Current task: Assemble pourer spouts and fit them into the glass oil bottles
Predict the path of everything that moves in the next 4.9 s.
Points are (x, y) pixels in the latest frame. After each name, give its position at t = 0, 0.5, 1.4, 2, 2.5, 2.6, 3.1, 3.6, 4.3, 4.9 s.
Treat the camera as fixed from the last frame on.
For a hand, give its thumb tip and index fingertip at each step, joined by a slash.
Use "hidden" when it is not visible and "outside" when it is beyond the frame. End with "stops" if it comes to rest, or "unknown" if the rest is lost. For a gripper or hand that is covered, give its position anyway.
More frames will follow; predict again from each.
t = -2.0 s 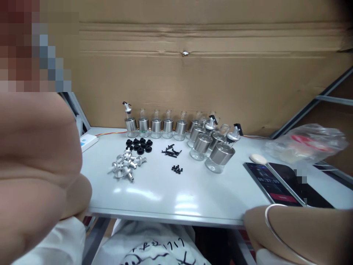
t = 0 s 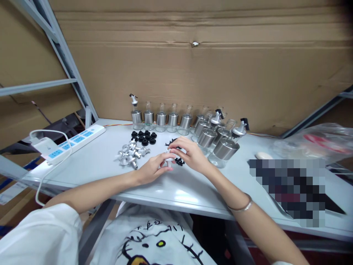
silver pourer spout: (168, 162) (171, 166) (172, 164) (172, 163) (172, 162) (172, 162) (173, 163) (173, 163) (173, 159) (173, 155)
left hand: (172, 168)/(175, 158) (173, 173)/(175, 164) (176, 173)/(178, 166) (174, 172)/(176, 166) (174, 173)/(176, 167) (175, 173)/(176, 167) (175, 175)/(176, 169) (174, 175)/(176, 170) (174, 174)/(175, 168) (172, 175)/(177, 167)
right hand: (171, 149)/(169, 151) (188, 156)/(187, 159) (182, 158)/(181, 158) (176, 157)/(171, 155) (172, 152)/(178, 161) (172, 151)/(180, 162) (170, 149)/(183, 162) (171, 150)/(182, 163) (170, 151)/(179, 163) (169, 155)/(173, 162)

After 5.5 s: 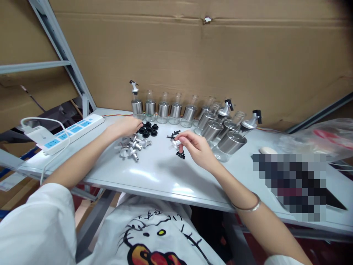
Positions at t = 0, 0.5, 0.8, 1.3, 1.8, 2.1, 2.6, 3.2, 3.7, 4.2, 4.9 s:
silver pourer spout: (176, 144) (177, 144) (178, 140) (183, 141) (177, 146) (177, 143) (175, 140) (173, 142) (171, 149) stops
black ribbed stopper: hidden hidden (147, 129) (168, 144) (169, 147) (171, 144) (168, 141) (166, 143) (164, 148) stops
left hand: (144, 125)/(139, 130) (147, 128)/(143, 130) (147, 126)/(144, 129) (163, 142)/(160, 147) (163, 144)/(161, 149) (165, 149)/(163, 150) (165, 146)/(161, 146) (166, 148)/(165, 140) (164, 150)/(165, 148) (165, 151)/(165, 149) (167, 155)/(164, 152)
right hand: (178, 137)/(175, 142) (179, 137)/(176, 141) (182, 133)/(179, 139) (186, 133)/(187, 138) (178, 138)/(181, 144) (180, 137)/(182, 143) (176, 142)/(178, 141) (175, 145)/(175, 143) (177, 151)/(173, 154) (170, 151)/(175, 152) (171, 149)/(174, 152)

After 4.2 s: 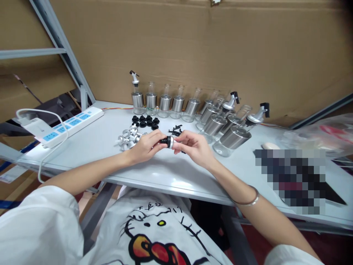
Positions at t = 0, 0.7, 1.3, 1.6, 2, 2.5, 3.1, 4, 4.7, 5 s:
silver pourer spout: (172, 143) (171, 144) hidden hidden hidden (168, 147) (167, 148) (170, 139) (171, 139) (175, 146)
black ribbed stopper: (166, 141) (166, 144) (172, 140) (172, 141) (170, 147) (167, 152) (167, 153) (170, 147) (170, 147) (172, 154)
left hand: (167, 145)/(167, 144) (169, 149)/(166, 146) (172, 143)/(164, 145) (171, 146)/(165, 144) (169, 153)/(167, 142) (167, 158)/(165, 145) (166, 158)/(165, 142) (173, 153)/(169, 142) (172, 154)/(175, 143) (173, 158)/(179, 153)
right hand: (172, 145)/(177, 146) (173, 143)/(176, 147) (174, 138)/(172, 137) (171, 145)/(169, 138) (170, 154)/(170, 146) (170, 159)/(170, 152) (164, 158)/(171, 152) (171, 146)/(179, 145) (174, 148)/(174, 147) (192, 133)/(187, 130)

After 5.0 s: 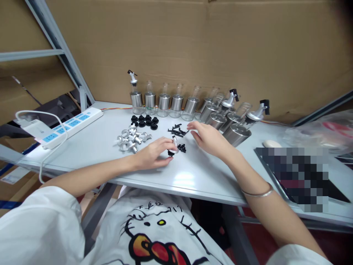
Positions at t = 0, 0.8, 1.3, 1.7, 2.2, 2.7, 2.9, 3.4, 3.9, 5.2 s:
black flip lever: hidden (181, 136) (185, 122) (179, 136) (178, 136) (178, 136) (178, 139) (174, 138) (174, 138) (179, 145)
right hand: (191, 132)/(186, 129) (184, 138)/(180, 135) (190, 130)/(186, 132) (184, 140)/(180, 142) (183, 142)/(180, 142) (173, 153)/(181, 145) (172, 156)/(182, 148) (173, 154)/(180, 151) (173, 152)/(181, 150) (183, 140)/(179, 136)

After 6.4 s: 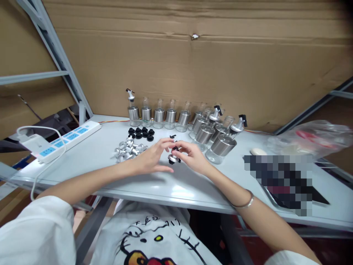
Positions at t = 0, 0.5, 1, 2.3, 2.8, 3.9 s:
silver pourer spout: (173, 158) (178, 150) (183, 146) (177, 146) (173, 149) (172, 152)
black ribbed stopper: (171, 162) (176, 154) (180, 150) (172, 153) (170, 155) hidden
black flip lever: (175, 149) (179, 143) (186, 139) (183, 133) (175, 135) (172, 142)
glass oil bottle with steel sleeve: (146, 114) (147, 115) (150, 104) (165, 175) stops
left hand: (172, 167)/(176, 143) (149, 103)/(146, 90) (153, 86)/(134, 66) (185, 174)/(179, 172) (187, 172)/(180, 171) (186, 170)/(183, 177)
right hand: (172, 151)/(169, 149) (180, 143)/(175, 141) (185, 140)/(181, 137) (181, 135)/(180, 131) (169, 142)/(166, 139) (175, 147)/(167, 151)

